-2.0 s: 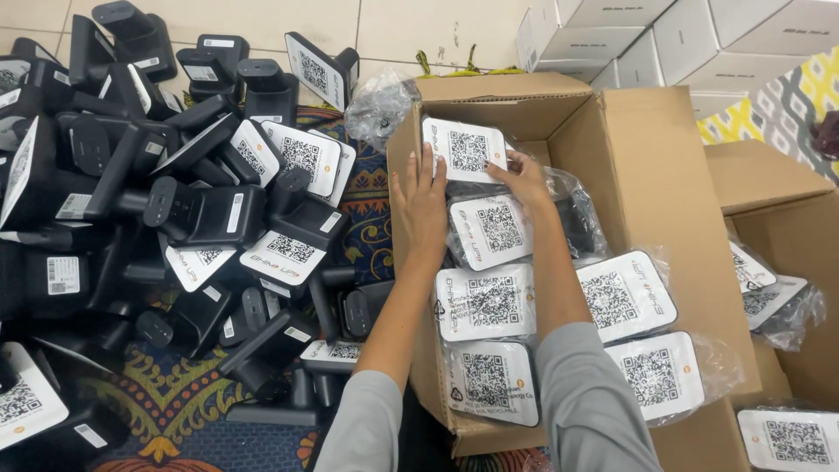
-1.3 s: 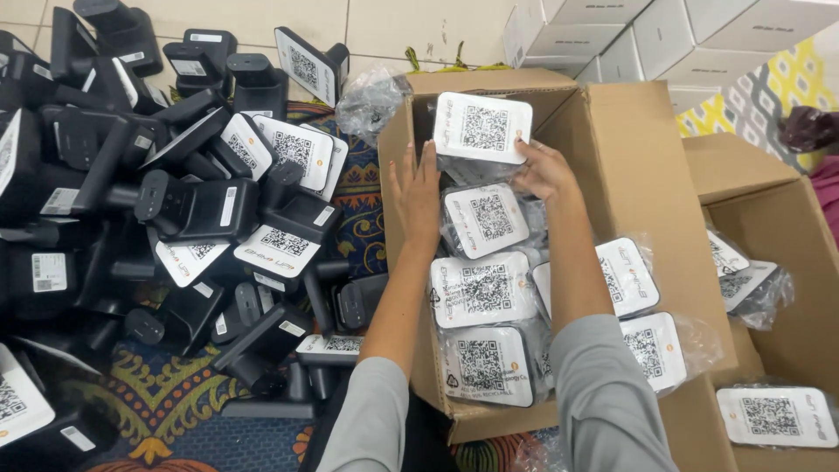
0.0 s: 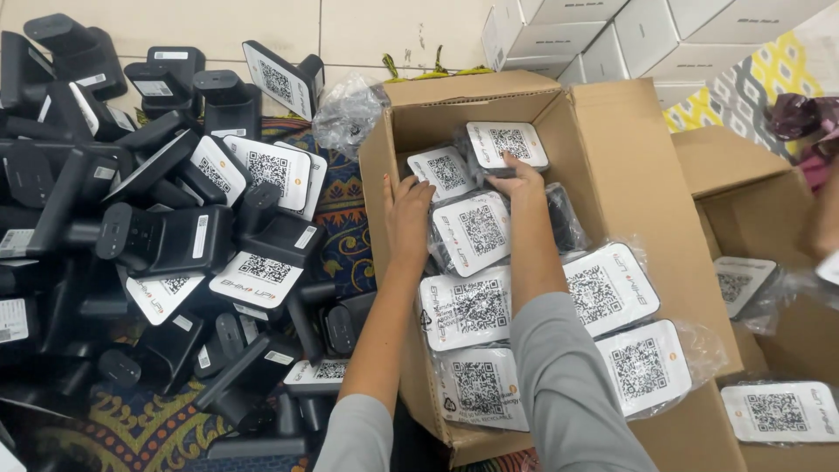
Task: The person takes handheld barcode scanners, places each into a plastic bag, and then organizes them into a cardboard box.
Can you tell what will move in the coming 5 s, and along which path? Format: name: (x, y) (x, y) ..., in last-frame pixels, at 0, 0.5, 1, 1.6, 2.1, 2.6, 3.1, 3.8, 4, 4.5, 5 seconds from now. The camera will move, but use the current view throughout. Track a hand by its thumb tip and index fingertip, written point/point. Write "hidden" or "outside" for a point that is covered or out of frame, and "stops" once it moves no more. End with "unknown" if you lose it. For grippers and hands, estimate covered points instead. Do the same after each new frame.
bagged black scanner with white QR face: (506, 147) (503, 144) (500, 149) (494, 241) stops
left hand: (427, 201)/(434, 187) (426, 195)/(432, 182) (410, 204)/(418, 170) (234, 336)/(189, 300) outside outside outside outside outside outside outside
right hand: (505, 151)/(502, 149) (474, 151)/(473, 164) (467, 141)/(459, 155) (265, 322)/(254, 272) outside outside outside outside outside outside outside

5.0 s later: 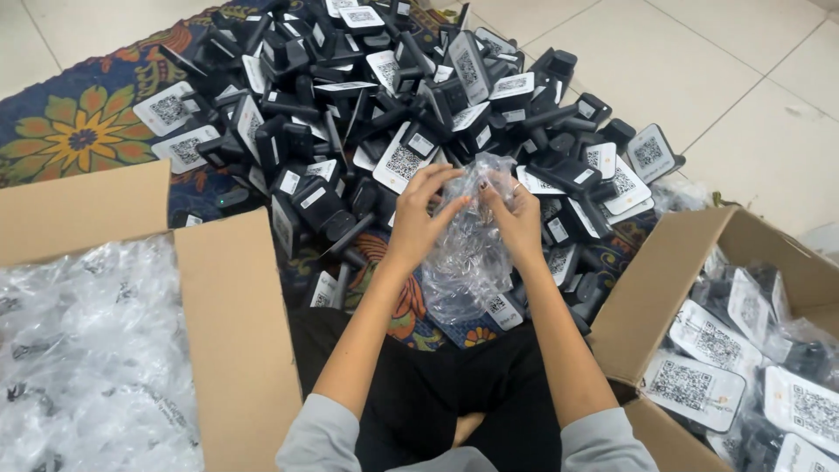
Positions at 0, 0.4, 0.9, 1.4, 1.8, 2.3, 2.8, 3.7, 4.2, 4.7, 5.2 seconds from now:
clear plastic bag: (469, 243) (496, 241) (498, 246) (455, 221) (468, 212) (464, 217) (474, 188) (473, 225) (452, 245) (434, 264) (434, 262)
black scanner with white QR face: hidden hidden hidden hidden hidden hidden hidden (519, 270) (517, 261) (506, 223) (434, 219)
left hand: (465, 194)/(458, 168) (448, 178)/(450, 175) (477, 171)/(464, 148) (402, 142)/(398, 149) (401, 173)/(394, 159) (387, 173)/(383, 182) (409, 186)/(396, 182) (431, 224)/(441, 209) (429, 249)/(434, 217) (412, 242)/(416, 233) (420, 222)/(429, 231)
right hand: (487, 189)/(486, 175) (518, 192)/(503, 196) (508, 196)/(498, 198) (487, 223)/(483, 200) (543, 180)/(532, 180) (542, 178)/(532, 192) (543, 184)/(529, 188) (519, 231)/(524, 215) (497, 275)/(518, 258) (523, 231)/(524, 226) (442, 250)/(449, 225)

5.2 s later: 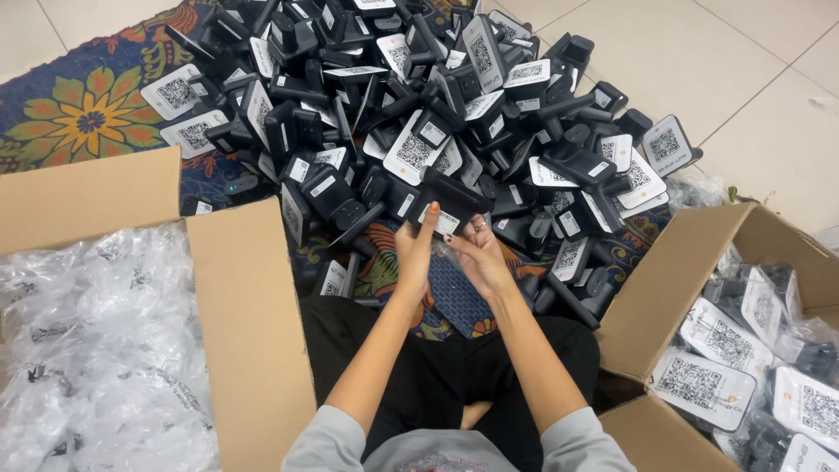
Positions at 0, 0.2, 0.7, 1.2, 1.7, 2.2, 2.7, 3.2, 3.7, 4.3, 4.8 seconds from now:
clear plastic bag: (446, 249) (450, 263) (425, 228) (355, 209) (368, 199) (399, 176) (411, 161) (444, 200) (459, 212) (441, 217) (441, 235)
black scanner with white QR face: (447, 206) (440, 214) (446, 261) (461, 236) (462, 229) (455, 241) (459, 222) (452, 203) (457, 196) (439, 200) (418, 223)
left hand: (433, 208)/(441, 218) (429, 220)/(430, 217) (417, 221)/(428, 231) (391, 205)/(405, 179) (394, 219)/(416, 186) (429, 225)/(452, 199) (422, 245)/(436, 223) (453, 295)/(470, 275) (481, 306)/(497, 288) (408, 255)/(418, 222) (427, 238)/(438, 216)
right hand: (454, 238)/(461, 212) (501, 218)/(468, 223) (489, 229)/(458, 226) (501, 231)/(462, 231) (495, 227)/(466, 223) (478, 234)/(460, 227) (495, 228)/(471, 223) (474, 232)/(464, 222) (465, 237)/(467, 221) (460, 228)/(453, 213) (459, 261)/(446, 247)

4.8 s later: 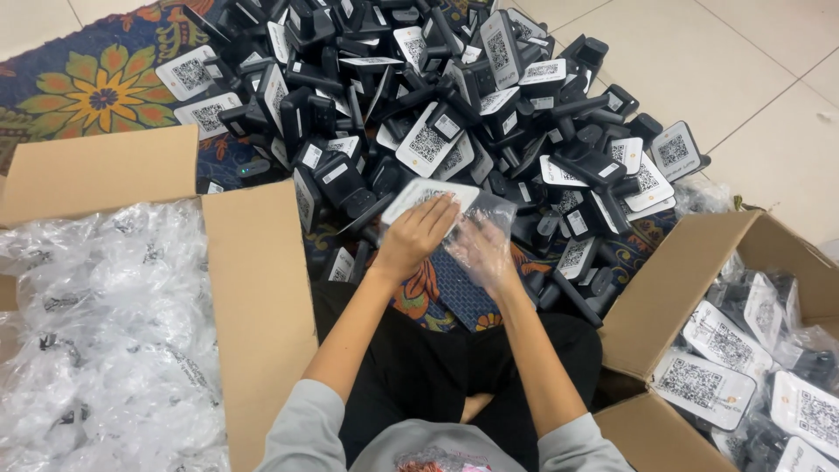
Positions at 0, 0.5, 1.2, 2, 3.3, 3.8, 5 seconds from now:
clear plastic bag: (455, 223) (456, 202) (438, 198) (439, 207) (461, 212) (518, 210) (780, 248)
black scanner with white QR face: (433, 210) (452, 202) (434, 201) (436, 208) (461, 208) (520, 205) (783, 246)
left hand: (443, 224)/(455, 202) (436, 224)/(424, 201) (433, 220)/(449, 204) (451, 236)/(448, 199) (436, 206)/(416, 180) (510, 250)/(479, 173) (755, 234)/(746, 208)
right hand: (469, 250)/(457, 236) (432, 246)/(493, 184) (447, 209)/(452, 191) (447, 222)/(475, 197) (497, 203)/(483, 202) (565, 207)/(544, 200) (801, 263)/(820, 270)

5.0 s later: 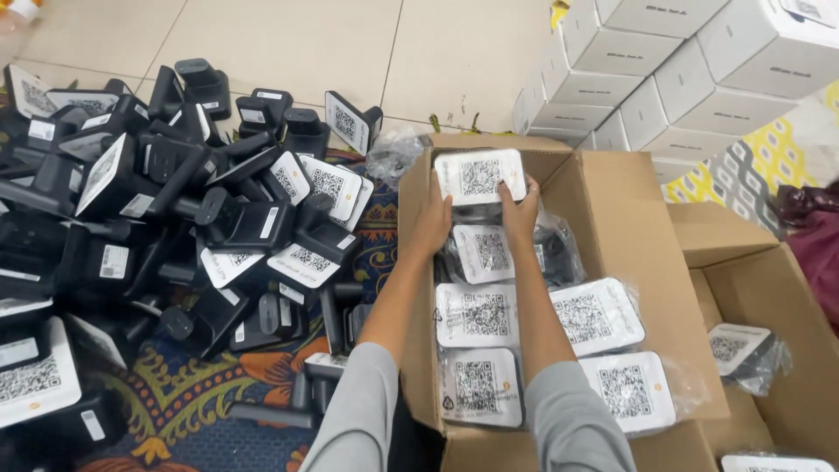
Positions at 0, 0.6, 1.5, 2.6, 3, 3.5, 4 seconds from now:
clear plastic bag: (480, 182) (483, 172) (489, 170) (467, 160) (461, 171) (464, 172) (456, 188)
black scanner with white QR face: (480, 178) (483, 168) (490, 166) (467, 156) (461, 168) (464, 169) (455, 185)
left hand: (451, 190)/(431, 166) (462, 195)/(447, 165) (431, 215)/(425, 184) (430, 175)/(423, 150) (434, 174)/(429, 162) (432, 180)/(429, 166) (439, 198)/(426, 172)
right hand: (502, 182)/(519, 173) (503, 186)/(526, 173) (530, 185)/(529, 179) (507, 180)/(503, 175) (488, 187)/(494, 181) (496, 185)/(507, 180) (485, 199)/(505, 186)

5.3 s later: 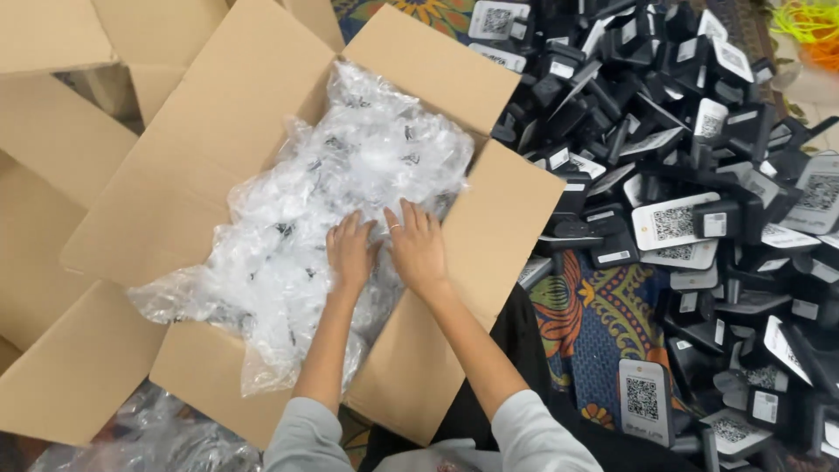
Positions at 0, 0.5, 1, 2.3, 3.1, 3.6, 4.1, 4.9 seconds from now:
clear plastic bag with recycling print: hidden (384, 227) (469, 228) (703, 355) (695, 368) (691, 353) (692, 358) (709, 342)
left hand: (377, 249)/(373, 218) (374, 209)/(360, 211) (419, 176)/(414, 199) (662, 269)/(657, 276) (649, 276)/(648, 297) (652, 244)/(640, 257) (652, 257)/(630, 271) (653, 275)/(633, 252)
right hand: (390, 237)/(394, 204) (399, 214)/(395, 200) (541, 189)/(528, 206) (803, 419)/(777, 407) (826, 429)/(790, 402) (805, 422)/(755, 415) (789, 418)/(772, 395) (776, 405)/(753, 381)

